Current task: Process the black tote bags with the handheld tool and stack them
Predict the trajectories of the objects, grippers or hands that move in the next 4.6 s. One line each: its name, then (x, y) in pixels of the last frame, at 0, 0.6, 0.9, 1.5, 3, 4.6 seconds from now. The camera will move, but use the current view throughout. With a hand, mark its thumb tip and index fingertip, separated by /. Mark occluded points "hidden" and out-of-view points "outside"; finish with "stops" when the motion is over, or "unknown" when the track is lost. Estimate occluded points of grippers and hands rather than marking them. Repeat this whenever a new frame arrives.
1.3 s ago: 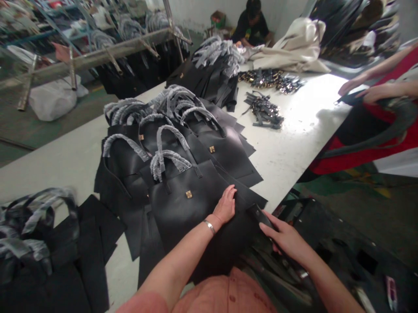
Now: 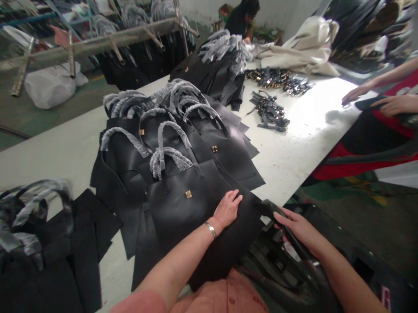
black handheld vacuum nozzle with hose: (287, 230) (274, 193) (278, 185) (234, 194) (228, 179) (217, 182)
left hand: (236, 203)/(243, 198) (238, 206)/(242, 197) (238, 205)/(241, 196) (221, 212)/(218, 195) (219, 211)/(215, 194) (214, 209)/(211, 194)
right hand: (273, 212)/(271, 206) (262, 174)/(262, 173) (268, 170)/(271, 166) (220, 180)/(222, 175) (211, 169)/(218, 163) (201, 174)/(210, 165)

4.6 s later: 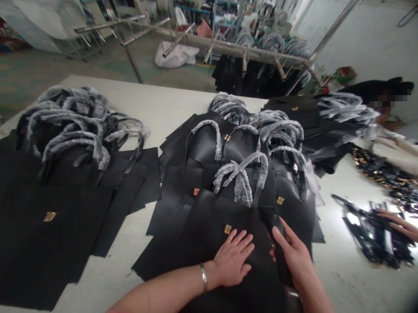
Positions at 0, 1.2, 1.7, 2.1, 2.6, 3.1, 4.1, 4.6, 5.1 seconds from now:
black handheld vacuum nozzle with hose: (279, 247) (274, 260) (250, 258) (242, 250) (241, 249) (220, 254) (226, 267) (234, 261) (240, 271)
black tote bag panel with gold clasp: (223, 256) (223, 256) (213, 254) (213, 260) (209, 261) (202, 278) (204, 289) (210, 292) (212, 305)
left hand: (254, 268)/(256, 246) (226, 223)/(234, 216) (213, 207)/(211, 205) (216, 216)/(210, 209) (216, 223)/(217, 212) (212, 234)/(212, 223) (217, 250)/(218, 229) (220, 261)/(223, 232) (224, 262)/(226, 232)
right hand: (269, 225)/(274, 217) (270, 241)/(273, 230) (245, 252)/(249, 235) (234, 239)/(237, 220) (235, 239)/(239, 221) (214, 254)/(220, 228) (217, 256)/(224, 225) (227, 259)/(234, 227) (236, 269)/(238, 234)

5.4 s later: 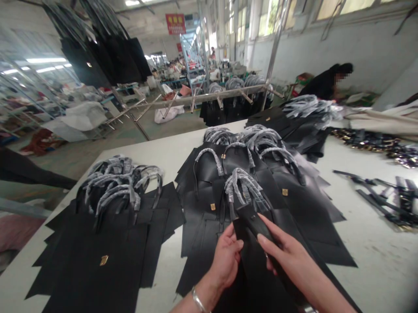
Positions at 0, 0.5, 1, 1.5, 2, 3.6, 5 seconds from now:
black handheld vacuum nozzle with hose: (266, 243) (263, 256) (373, 297) outside (349, 295) (291, 238) (295, 246)
black tote bag panel with gold clasp: (252, 271) (253, 282) (222, 246) (283, 274) (274, 272) hidden (271, 263)
left hand: (249, 243)/(245, 222) (254, 248)/(250, 228) (235, 208)/(226, 185) (319, 286)/(321, 265) (309, 291)/(313, 270) unknown
right hand: (257, 238)/(257, 219) (259, 251)/(255, 229) (368, 278)/(363, 258) outside (332, 259)/(327, 252) (282, 226)/(280, 216) (288, 236)/(288, 228)

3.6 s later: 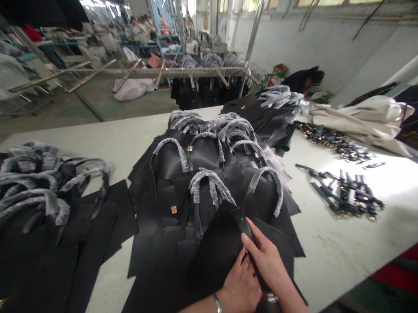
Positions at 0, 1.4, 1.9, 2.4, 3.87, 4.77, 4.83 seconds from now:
black handheld vacuum nozzle with hose: (251, 245) (254, 253) hidden hidden (275, 265) (272, 255) (272, 258)
black tote bag panel with gold clasp: hidden (228, 270) (228, 233) hidden (64, 268) stops
black tote bag panel with gold clasp: (178, 274) (178, 274) (178, 274) (178, 274) hidden (229, 298) (229, 299)
right hand: (243, 233)/(243, 219) (248, 245)/(250, 230) unknown

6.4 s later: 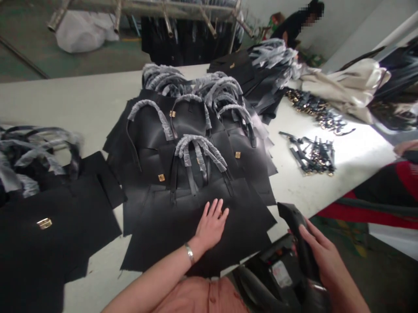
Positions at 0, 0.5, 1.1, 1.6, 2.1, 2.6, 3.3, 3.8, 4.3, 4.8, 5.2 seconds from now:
black handheld vacuum nozzle with hose: (302, 242) (290, 258) (295, 235) (242, 230) (222, 229) (234, 234) (203, 237) (204, 244) (203, 240) (236, 237) (258, 244)
black tote bag panel with gold clasp: (212, 228) (221, 221) (221, 221) (230, 239) (233, 232) (238, 234) (239, 229) (239, 229) (239, 227) (228, 232) (230, 237)
left hand: (225, 222)/(228, 210) (232, 217)/(234, 205) (232, 216)/(234, 204) (211, 223)/(213, 210) (205, 216)/(197, 201) (203, 239)/(204, 225) (206, 254)/(211, 245) (207, 253)/(210, 243) (207, 253)/(210, 245) (192, 220)/(190, 210) (197, 214)/(195, 216)
right hand: (298, 226)/(300, 217) (283, 232)/(281, 226) (296, 219)/(294, 215) (235, 223)/(236, 211) (213, 219)/(215, 209) (224, 226)/(229, 213) (191, 231)/(195, 216) (192, 238)/(197, 222) (190, 233)/(195, 217) (228, 231)/(236, 214) (255, 243)/(261, 226)

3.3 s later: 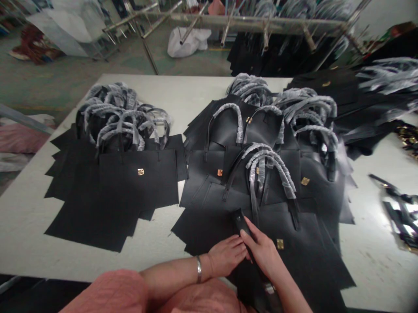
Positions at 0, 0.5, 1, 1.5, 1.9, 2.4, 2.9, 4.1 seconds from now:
black handheld vacuum nozzle with hose: (251, 245) (250, 252) (250, 249) (290, 267) (316, 292) outside outside (356, 312)
black tote bag panel with gold clasp: (281, 259) (280, 259) (281, 258) (269, 256) (279, 266) (303, 289) (271, 265) (276, 271)
left hand: (242, 263)/(248, 256) (242, 262)/(248, 254) (241, 262)/(246, 256) (237, 222)/(238, 212) (251, 220)/(247, 221) (391, 278)/(377, 276) (271, 279)/(285, 271) (276, 284)/(289, 274)
right hand: (244, 233)/(244, 220) (242, 240)/(244, 227) (241, 234)/(243, 222) (287, 255)/(291, 243) (319, 289)/(320, 274) outside (339, 305)/(330, 288) (353, 273)/(345, 264)

